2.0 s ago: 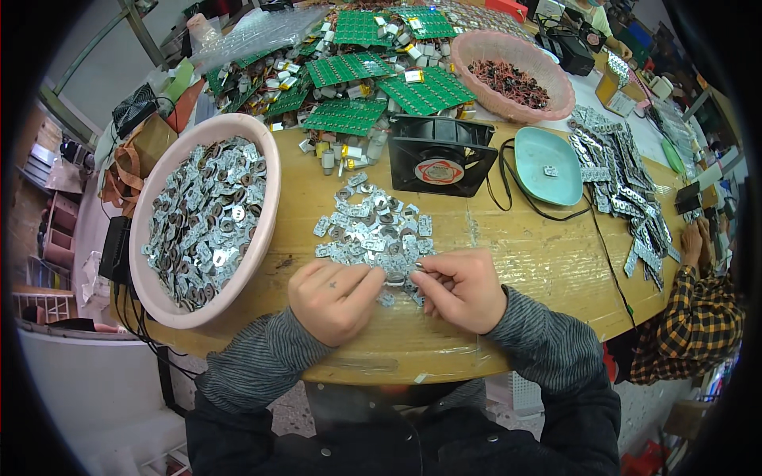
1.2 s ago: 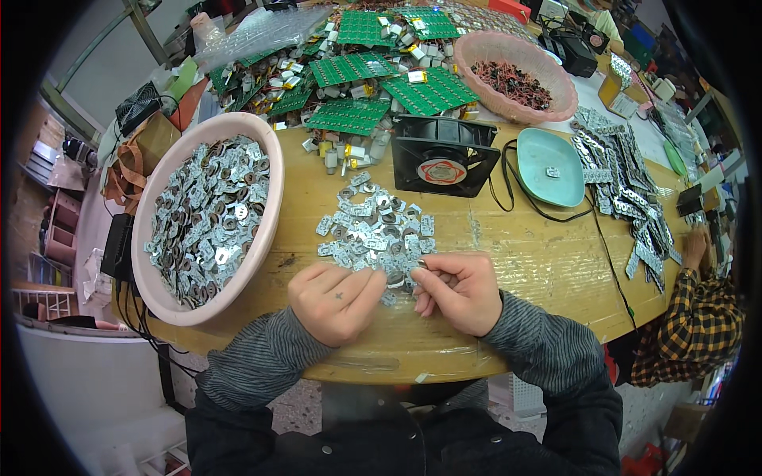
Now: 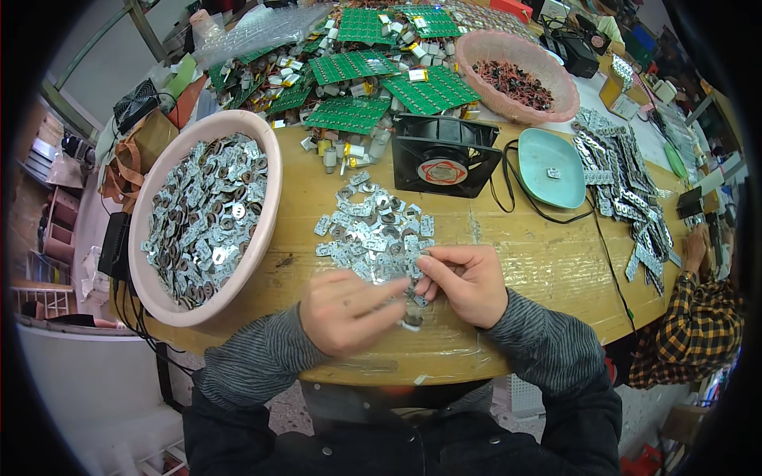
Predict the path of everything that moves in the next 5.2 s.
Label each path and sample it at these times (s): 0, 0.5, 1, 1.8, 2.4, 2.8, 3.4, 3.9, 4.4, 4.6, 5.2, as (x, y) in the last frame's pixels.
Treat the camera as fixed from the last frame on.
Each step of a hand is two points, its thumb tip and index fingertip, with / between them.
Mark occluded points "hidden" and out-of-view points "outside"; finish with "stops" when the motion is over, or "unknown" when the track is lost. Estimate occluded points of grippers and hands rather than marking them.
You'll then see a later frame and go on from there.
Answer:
round silver coin-cell piece: (411, 322) (412, 324) (387, 282) (392, 299) (390, 285) (393, 298) (395, 292) (399, 302) (399, 304) (394, 293) (388, 301)
small white circuit board: (420, 258) (419, 257) (421, 255) (403, 293) (424, 278) (409, 286) (409, 289) (409, 286) (418, 276) (415, 279) (407, 294)
left hand: (375, 316)/(398, 303) (381, 321)/(399, 303) (374, 292)/(380, 275) (373, 301)/(385, 285) (367, 293)/(387, 274) (363, 301)/(388, 277) (363, 308)/(386, 285) (385, 311)/(396, 298) (385, 310)/(399, 297) (380, 301)/(391, 285) (387, 305)/(392, 288)
right hand: (419, 264)/(408, 262) (419, 263)/(409, 260) (427, 258)/(421, 243) (417, 304)/(408, 286) (429, 285)/(424, 274) (416, 290)/(417, 288) (417, 290)/(417, 289) (416, 286)/(407, 287) (419, 280)/(412, 284) (427, 281)/(417, 277) (412, 301)/(409, 287)

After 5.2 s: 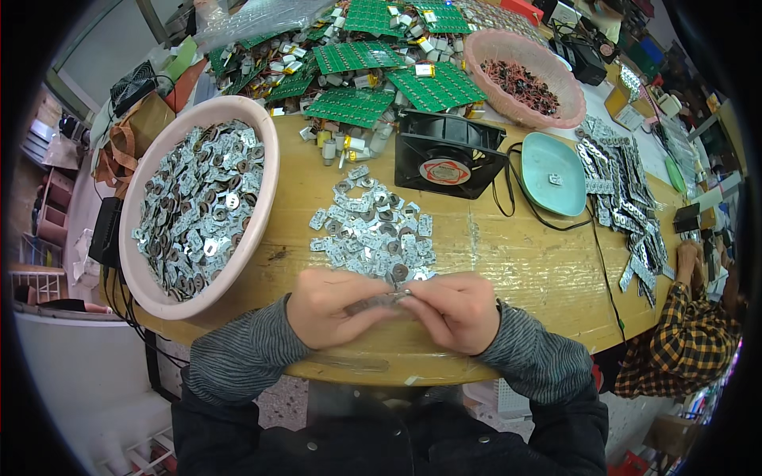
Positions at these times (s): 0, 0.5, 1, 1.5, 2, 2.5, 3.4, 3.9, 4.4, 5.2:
round silver coin-cell piece: (383, 300) (388, 287) (392, 293) (390, 288) (390, 293) (395, 295) (393, 297) (386, 303) (380, 281) (394, 297)
small white circuit board: (404, 294) (425, 266) (412, 280) (413, 280) (409, 284) (409, 277) (411, 294) (405, 300) (417, 274) (409, 285)
left hand: (382, 303)/(388, 286) (372, 293)/(383, 281) (369, 298)/(386, 282) (373, 295)/(383, 280) (364, 295)/(380, 277) (361, 302)/(386, 283) (372, 302)/(385, 286) (375, 307)/(388, 288) (365, 284)/(378, 267) (357, 304)/(385, 289)
right hand: (408, 302)/(406, 287) (423, 278)/(418, 270) (416, 282)/(410, 286) (417, 282)/(411, 286) (413, 284)/(408, 288) (415, 271)/(411, 268) (412, 305)/(413, 288) (410, 302)/(409, 291) (420, 282)/(419, 275) (411, 289)/(408, 288)

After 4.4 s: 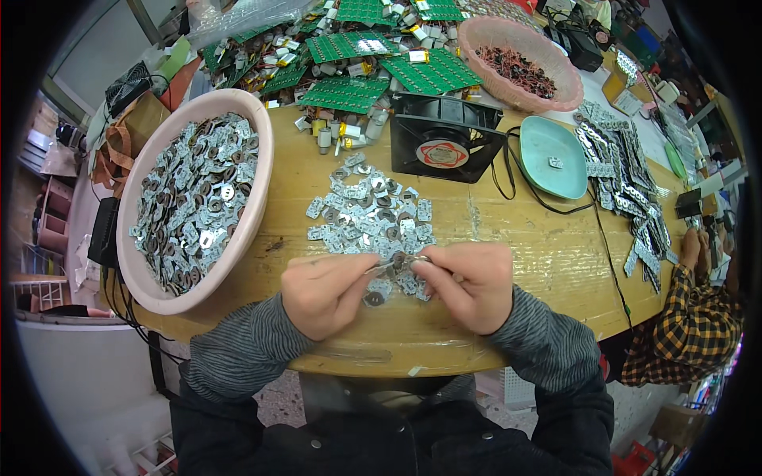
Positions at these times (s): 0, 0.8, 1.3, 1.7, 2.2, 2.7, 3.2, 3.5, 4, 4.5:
round silver coin-cell piece: (380, 268) (394, 284) (388, 274) (391, 282) (394, 301) (393, 288) (386, 280) (395, 291) (396, 292) (382, 282)
small white circuit board: (418, 259) (410, 272) (410, 269) (405, 282) (404, 298) (409, 287) (419, 273) (415, 278) (408, 284) (408, 282)
left hand: (364, 272)/(377, 253) (357, 292)/(385, 276) (358, 281)/(377, 260) (364, 286)/(381, 270) (364, 302)/(386, 287) (366, 291)/(383, 272) (361, 289)/(375, 269) (364, 293)/(384, 280) (359, 303)/(386, 289) (372, 289)/(381, 272)
right hand: (421, 268)/(419, 260) (412, 276)/(409, 275) (417, 271)/(415, 267) (413, 287)/(407, 273) (417, 302)/(407, 287) (425, 293)/(410, 275) (421, 278)/(417, 272) (416, 283)/(412, 284) (413, 292)/(411, 286) (417, 287)/(401, 276)

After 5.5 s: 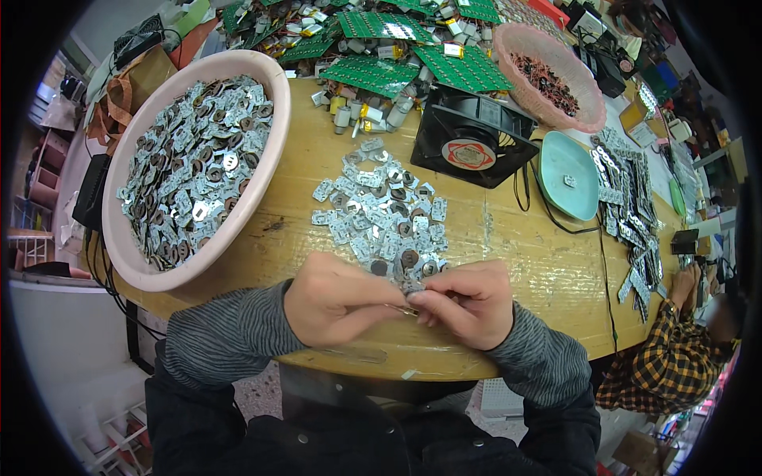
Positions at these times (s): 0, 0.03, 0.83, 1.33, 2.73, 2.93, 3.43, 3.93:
round silver coin-cell piece: (401, 309) (401, 308) (393, 293) (391, 285) (396, 288) (401, 289) (395, 293) (407, 289)
small white circuit board: (414, 294) (414, 294) (419, 297) (415, 287) (433, 266) (416, 281) (413, 294) (417, 285)
left hand: (387, 302)/(399, 292) (388, 306)/(400, 295) (382, 299)/(397, 285) (381, 286)/(396, 273) (378, 292)/(400, 277) (382, 302)/(399, 291) (380, 294)/(397, 283) (388, 296)/(408, 279)
right hand: (423, 288)/(419, 287) (420, 290)/(419, 290) (421, 308)/(424, 300) (423, 296)/(415, 282) (434, 274)/(423, 280) (421, 283)/(416, 281) (420, 303)/(412, 289) (420, 294)/(411, 283)

